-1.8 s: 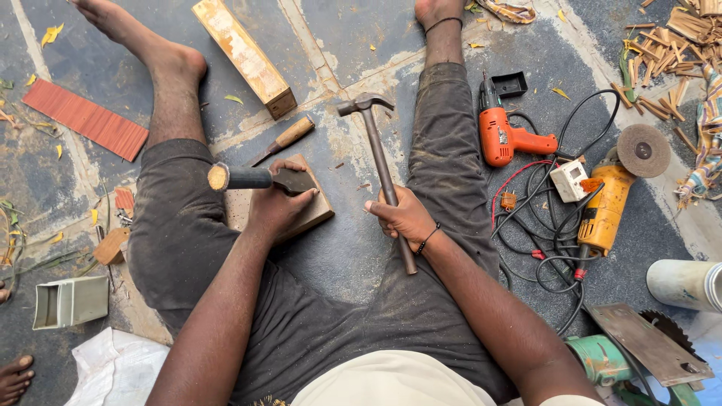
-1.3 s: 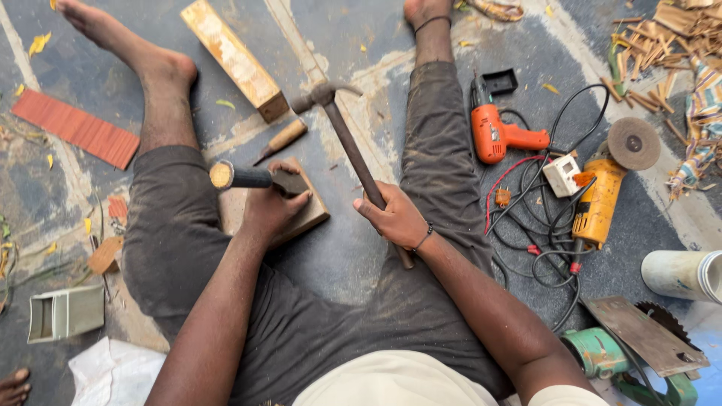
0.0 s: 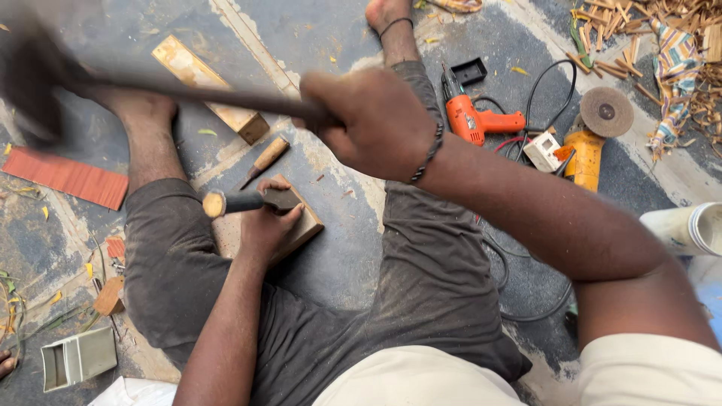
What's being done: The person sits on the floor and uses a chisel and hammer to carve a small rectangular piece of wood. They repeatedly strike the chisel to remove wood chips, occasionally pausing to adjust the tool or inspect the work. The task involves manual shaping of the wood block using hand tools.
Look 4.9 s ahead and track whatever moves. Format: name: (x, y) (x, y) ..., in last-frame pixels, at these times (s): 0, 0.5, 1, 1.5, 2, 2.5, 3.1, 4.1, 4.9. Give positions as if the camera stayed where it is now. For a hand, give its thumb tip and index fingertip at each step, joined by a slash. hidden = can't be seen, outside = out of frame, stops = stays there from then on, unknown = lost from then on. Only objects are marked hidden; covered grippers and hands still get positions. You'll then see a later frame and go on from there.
claw hammer with dark metal handle: (203, 97) (352, 47) (312, 51) (326, 50) (283, 119) (333, 149) (227, 143) (284, 133) (316, 157)
wide chisel with dark grey handle: (255, 201) (241, 206) (249, 204) (256, 201) (257, 199) (250, 203) (259, 205) (263, 201) (256, 204)
right hand: (305, 123)/(325, 111) (320, 104)/(348, 111) (302, 118)/(327, 117) (333, 90)/(357, 84) (349, 115)/(361, 106) (374, 133)/(376, 128) (334, 165)/(341, 159) (328, 139)/(348, 134) (358, 149)/(364, 142)

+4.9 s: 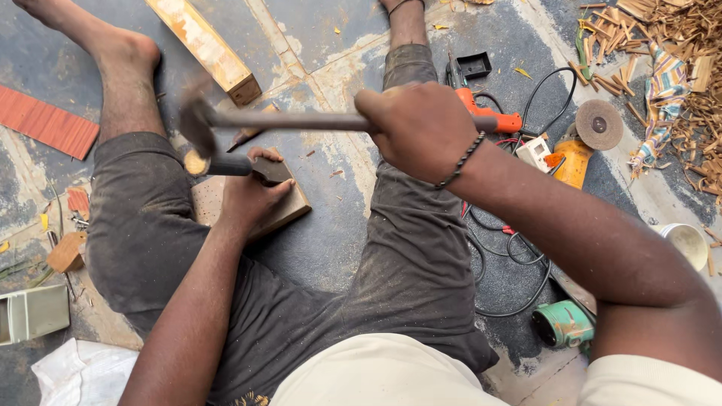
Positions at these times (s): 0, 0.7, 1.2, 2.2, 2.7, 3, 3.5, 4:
claw hammer with dark metal handle: (322, 121) (409, 31) (248, 56) (373, 148) (356, 153) (351, 160) (343, 173) (347, 171)
wide chisel with dark grey handle: (243, 166) (248, 165) (251, 164) (222, 166) (258, 168) (254, 167) (232, 161) (233, 191)
left hand: (291, 183)/(273, 161) (295, 185)/(279, 161) (296, 184)/(280, 160) (281, 177)/(262, 152) (326, 212)/(319, 177) (326, 210)/(319, 175) (312, 183)/(294, 155) (297, 198)/(273, 177)
right hand: (366, 119)/(374, 112) (345, 67)/(371, 79) (347, 109)/(362, 98) (352, 168)/(358, 176) (340, 176)/(346, 181) (340, 180)/(345, 182) (333, 205)/(340, 199) (336, 196)/(347, 192)

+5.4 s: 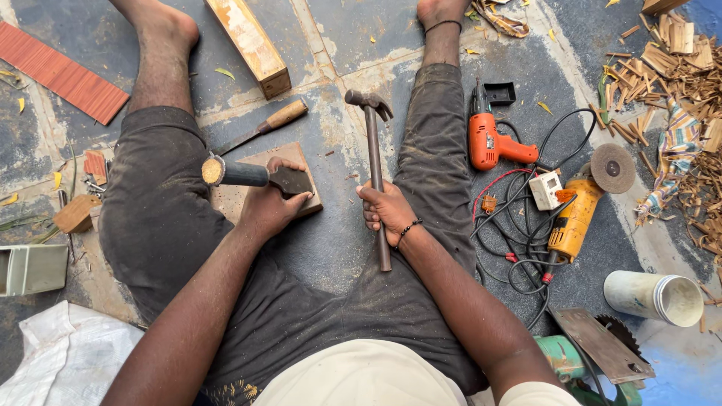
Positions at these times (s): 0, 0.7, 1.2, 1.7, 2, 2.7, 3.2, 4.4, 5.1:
claw hammer with dark metal handle: (376, 175) (379, 153) (293, 80) (341, 68) (313, 104) (309, 75) (336, 122) (407, 49) (441, 40)
wide chisel with dark grey handle: (262, 176) (267, 175) (275, 174) (274, 173) (270, 178) (273, 177) (272, 182) (267, 182) (285, 177)
right hand: (358, 190)/(368, 195) (359, 177)/(366, 186) (336, 123)/(366, 120) (352, 4)/(363, 9) (354, 104)/(363, 95) (371, 88)/(376, 82) (367, 116)/(374, 110) (361, 103)/(389, 121) (384, 58)/(392, 90)

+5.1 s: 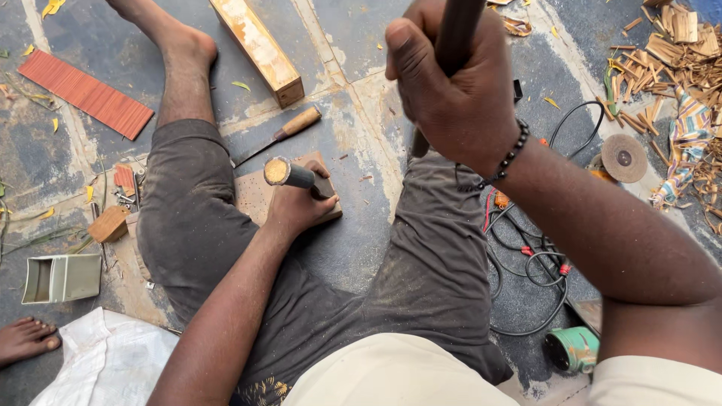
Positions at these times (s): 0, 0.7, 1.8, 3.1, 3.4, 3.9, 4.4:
claw hammer with dark metal handle: (457, 34) (497, 48) (417, 175) (326, 137) (368, 87) (380, 128) (426, 48)
wide chisel with dark grey handle: (305, 178) (293, 180) (293, 198) (302, 196) stops
left hand: (334, 199)/(323, 176) (332, 198)/(320, 176) (336, 217)/(323, 192) (336, 215)/(325, 190) stops
right hand: (403, 54)/(411, 84) (447, 64)/(447, 94) (401, 179)/(402, 193) (336, 128)/(350, 116) (331, 106)/(346, 103) (366, 89)/(380, 85) (370, 42)/(386, 73)

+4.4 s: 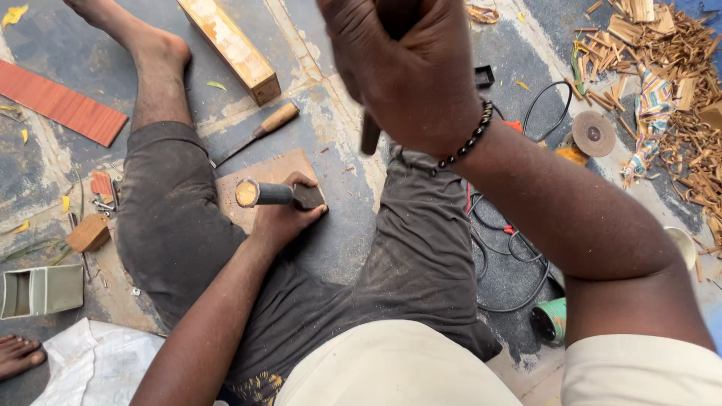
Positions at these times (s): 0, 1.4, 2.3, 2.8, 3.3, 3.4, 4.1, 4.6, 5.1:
claw hammer with dark metal handle: (389, 28) (401, 27) (360, 49) (359, 129) (342, 135) stops
wide chisel with dark grey handle: (285, 194) (281, 187) (259, 182) (239, 183) (281, 197) (285, 198) (224, 216) (292, 209) (335, 179)
left hand: (324, 208)/(310, 184) (325, 205)/(309, 179) (310, 186)/(290, 163) (283, 167)/(266, 145) (305, 176)/(296, 150) (304, 178)/(298, 152) (259, 195)/(237, 169) (293, 177)/(291, 154) (288, 216)/(275, 136)
right hand: (334, 24)/(352, 55) (331, 85)/(341, 86) (360, 116)/(381, 122) (353, 136)/(357, 128) (345, 152)/(348, 130) (342, 158)/(347, 136) (386, 152)/(393, 134) (344, 180)/(338, 179) (338, 187)/(322, 187)

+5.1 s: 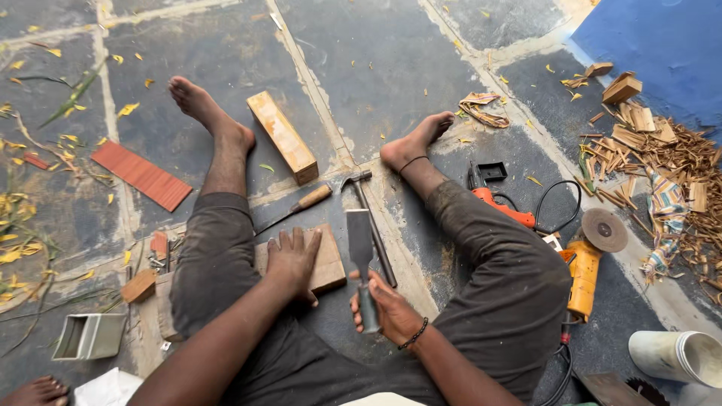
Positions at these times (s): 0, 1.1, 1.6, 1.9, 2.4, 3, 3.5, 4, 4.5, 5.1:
wide chisel with dark grey handle: (364, 276) (356, 309) (360, 306) (358, 306) (357, 305) (351, 301) (348, 300) (348, 298) (349, 294) (350, 286)
left hand: (314, 303)/(316, 227) (352, 284)/(361, 289) (350, 279)/(357, 280) (349, 278)/(358, 282) (353, 283)/(364, 289) (345, 278)/(359, 287) (344, 276)/(357, 285) (348, 285)/(356, 293) (347, 275)/(354, 283) (329, 265)/(316, 269)
right hand: (367, 285)/(351, 281) (364, 338)/(364, 298) (364, 334)/(365, 296) (360, 329)/(362, 295) (365, 329)/(361, 296) (356, 323)/(355, 288) (352, 324)/(353, 289) (354, 321)/(352, 289) (357, 317)/(354, 287) (353, 307)/(353, 280)

